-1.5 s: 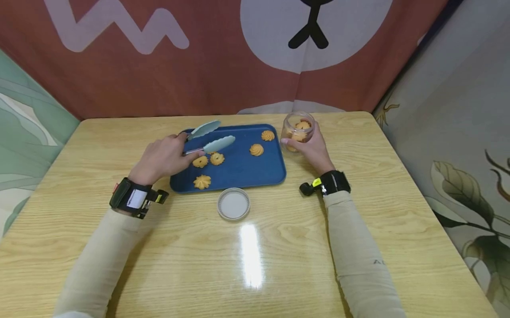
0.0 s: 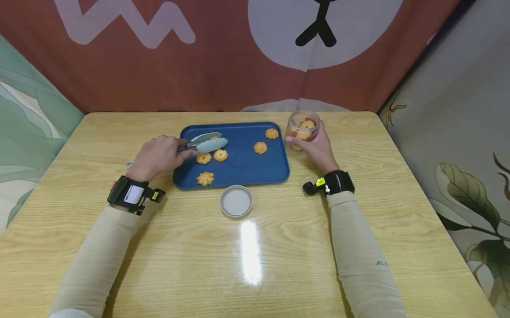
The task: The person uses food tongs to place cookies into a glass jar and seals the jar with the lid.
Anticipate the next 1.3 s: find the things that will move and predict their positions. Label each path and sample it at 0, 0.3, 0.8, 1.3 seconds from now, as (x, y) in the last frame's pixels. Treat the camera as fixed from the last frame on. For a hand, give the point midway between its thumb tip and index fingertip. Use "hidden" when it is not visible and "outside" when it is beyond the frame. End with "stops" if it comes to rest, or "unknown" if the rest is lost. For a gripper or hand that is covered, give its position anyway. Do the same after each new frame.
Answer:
light blue food tongs: (186, 148) (187, 143) (198, 138) (218, 124)
pale swirl cookie with dark center: (214, 139) (215, 132) (229, 125) (243, 146)
left hand: (194, 148) (193, 150) (206, 141) (227, 129)

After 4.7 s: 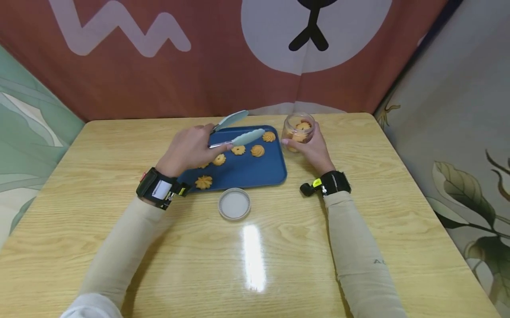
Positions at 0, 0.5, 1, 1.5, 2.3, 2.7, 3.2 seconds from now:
light blue food tongs: hidden (210, 151) (209, 154) (211, 155) (214, 150) (222, 139) (245, 128)
pale swirl cookie with dark center: (238, 149) (238, 149) (238, 149) (238, 149) (242, 144) (254, 132) (278, 121)

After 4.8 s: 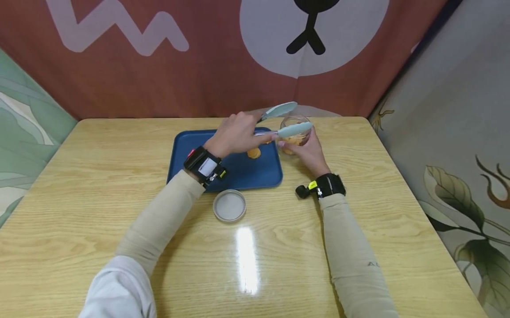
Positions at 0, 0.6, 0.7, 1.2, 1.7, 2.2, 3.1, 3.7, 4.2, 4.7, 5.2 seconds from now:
light blue food tongs: (264, 126) (259, 127) (253, 128) (228, 147) (229, 154) (231, 157) (229, 156) (230, 146) (240, 134) (258, 128) (268, 125)
orange swirl cookie: (253, 153) (253, 153) (253, 153) (253, 153) (253, 153) (253, 153) (252, 149) (255, 137) (266, 126) (286, 120) (296, 117)
left hand: (274, 125) (268, 125) (264, 126) (236, 148) (236, 156) (238, 158) (235, 156) (237, 146) (246, 139) (264, 131) (276, 127)

